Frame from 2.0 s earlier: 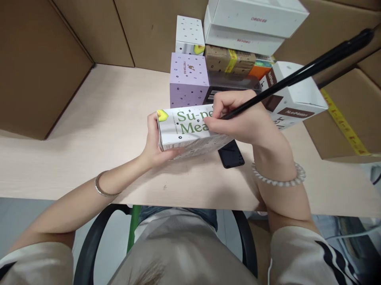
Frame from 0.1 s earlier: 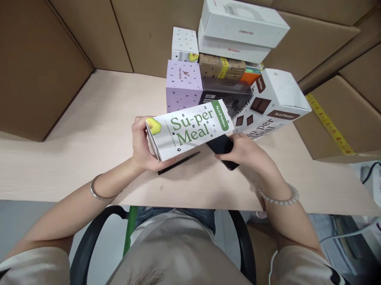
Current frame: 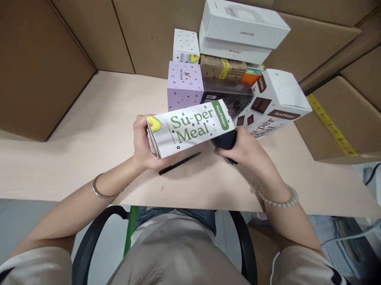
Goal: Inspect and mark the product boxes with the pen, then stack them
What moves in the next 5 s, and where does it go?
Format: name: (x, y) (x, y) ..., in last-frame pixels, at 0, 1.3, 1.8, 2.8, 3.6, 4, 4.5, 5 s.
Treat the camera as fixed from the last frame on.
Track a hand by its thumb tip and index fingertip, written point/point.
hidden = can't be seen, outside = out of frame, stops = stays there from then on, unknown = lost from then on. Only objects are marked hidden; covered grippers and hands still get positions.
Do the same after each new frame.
white and green avocado Super Meal box: (190, 129) (187, 134) (189, 124) (193, 123) (195, 123) (186, 129) (78, 58) (112, 84)
black smartphone: (225, 142) (244, 133) (255, 140) (260, 137) (261, 132) (245, 139) (219, 144) (216, 139)
left hand: (182, 161)/(156, 124) (184, 161)/(163, 124) (182, 153)/(157, 113) (183, 149)/(162, 113) (182, 150)/(162, 114) (173, 164)/(147, 123) (85, 124)/outside (120, 104)/(71, 79)
right hand: (218, 150)/(228, 136) (225, 162)/(248, 121) (229, 167)/(255, 124) (230, 163)/(262, 123) (236, 157)/(263, 117) (230, 148)/(253, 139) (215, 149)/(231, 146) (211, 147)/(225, 143)

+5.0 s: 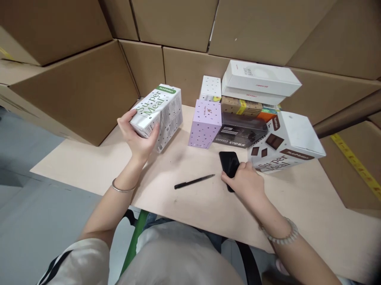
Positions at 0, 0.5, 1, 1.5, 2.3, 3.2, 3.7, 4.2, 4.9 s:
white and green avocado Super Meal box: (158, 117) (170, 123) (176, 116) (181, 109) stops
black pen: (194, 181) (194, 181) (194, 181) (194, 181) (194, 181) hidden hidden (257, 191) (274, 186)
white and brown chocolate Super Meal box: (286, 142) (286, 142) (286, 142) (286, 142) (305, 178) (233, 174) (207, 172) (212, 166) (225, 173)
left hand: (159, 129)/(135, 112) (174, 140)/(180, 125) (178, 130)/(183, 119) (186, 123)/(190, 111) (205, 167)/(208, 139) unknown
right hand: (225, 171)/(239, 169) (226, 171)/(239, 169) (224, 169)/(239, 168) (273, 151)/(351, 140) (352, 169)/(309, 146) unknown

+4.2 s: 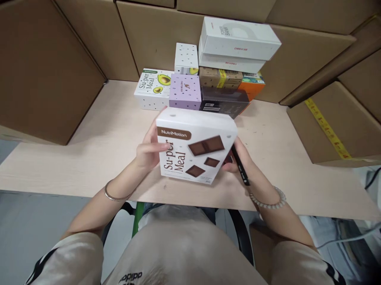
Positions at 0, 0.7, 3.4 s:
black pen: (239, 164) (254, 156) (248, 131)
white and brown chocolate Super Meal box: (195, 147) (207, 151) (217, 156)
left hand: (175, 143)/(178, 111) (191, 183)/(182, 124) (173, 133)/(181, 140)
right hand: (217, 164)/(219, 143) (219, 177)/(241, 147) (225, 129)/(221, 139)

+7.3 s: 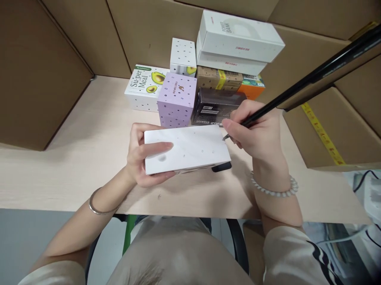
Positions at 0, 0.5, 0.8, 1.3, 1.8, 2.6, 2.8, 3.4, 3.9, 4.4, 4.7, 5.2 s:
black pen: (289, 93) (282, 95) (280, 96) (281, 94) (233, 134) hidden hidden hidden hidden hidden hidden hidden
black smartphone: (221, 167) (221, 167) (221, 167) (221, 167) (221, 167) (218, 153) (217, 149) (213, 144) (231, 143) (248, 169) (245, 175) (238, 179)
white and brown chocolate Super Meal box: (187, 149) (187, 150) (187, 150) (187, 150) (187, 150) (194, 154) (174, 165) (155, 154) (157, 148) (162, 150) stops
left hand: (175, 174)/(171, 147) (175, 174)/(169, 146) (175, 175)/(169, 146) (175, 178)/(171, 149) (174, 174)/(170, 145) (176, 176)/(169, 126) (152, 178)/(157, 144) (145, 171)/(135, 160) (151, 166)/(141, 153) (158, 173)/(145, 152) (154, 168)/(146, 151) (156, 167)/(144, 149)
right hand: (213, 121)/(237, 134) (214, 119)/(237, 132) (212, 124)/(236, 134) (209, 124)/(236, 133) (244, 140)/(247, 140) (219, 152)/(222, 147) (210, 157)/(219, 146) (210, 156)/(217, 139) (210, 163)/(234, 132) (215, 175)/(248, 137) (217, 179)/(245, 138) (217, 179)/(243, 145)

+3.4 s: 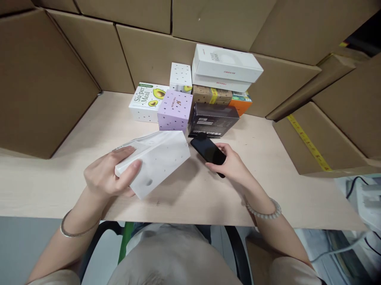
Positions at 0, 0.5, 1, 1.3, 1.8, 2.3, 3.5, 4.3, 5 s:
black smartphone: (208, 151) (220, 149) (231, 165) (229, 169) (224, 172) (228, 174) (197, 160) (194, 161) (191, 164)
white and brown chocolate Super Meal box: (156, 161) (158, 155) (162, 157) (163, 155) (163, 155) (163, 157) (108, 122) (145, 98) (143, 96)
left hand: (146, 177)/(138, 165) (151, 172)/(143, 159) (158, 178)/(147, 158) (154, 174)/(147, 158) (156, 174)/(146, 157) (158, 175)/(151, 158) (68, 99)/(60, 102) (135, 73)/(133, 77) (154, 138)/(155, 118)
right hand: (206, 163)/(213, 147) (206, 168)/(226, 140) (210, 179)/(237, 145) (212, 182)/(235, 145) (212, 182)/(233, 151) (210, 179)/(240, 150) (201, 171)/(200, 152) (198, 172)/(196, 155) (197, 174)/(194, 157)

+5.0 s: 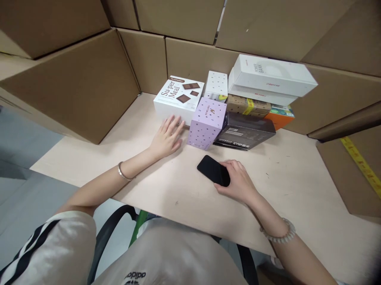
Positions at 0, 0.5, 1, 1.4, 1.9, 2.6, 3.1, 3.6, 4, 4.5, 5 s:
white and brown chocolate Super Meal box: (179, 100) (182, 93) stops
white power bank box: (273, 75) (273, 75) (273, 75) (273, 75) (272, 71) (276, 89) (216, 180) (211, 184) (204, 194) (229, 164) (228, 163)
left hand: (181, 140)/(185, 121) (173, 113)/(162, 92) (166, 97)/(169, 91) (173, 130)/(173, 118) (196, 158)/(199, 146) (193, 150)/(193, 127) (201, 172)/(208, 164) (201, 174)/(208, 164) (202, 173)/(206, 176) (189, 161)/(203, 151) (195, 170)/(198, 149)
right hand: (217, 182)/(217, 164) (216, 182)/(216, 164) (216, 181)/(216, 163) (233, 156)/(234, 146) (262, 92)/(276, 71) (272, 114)/(277, 94) (231, 177)/(225, 175) (221, 183)/(221, 170) (257, 163)/(223, 176) (260, 169)/(254, 157) (251, 178)/(252, 162)

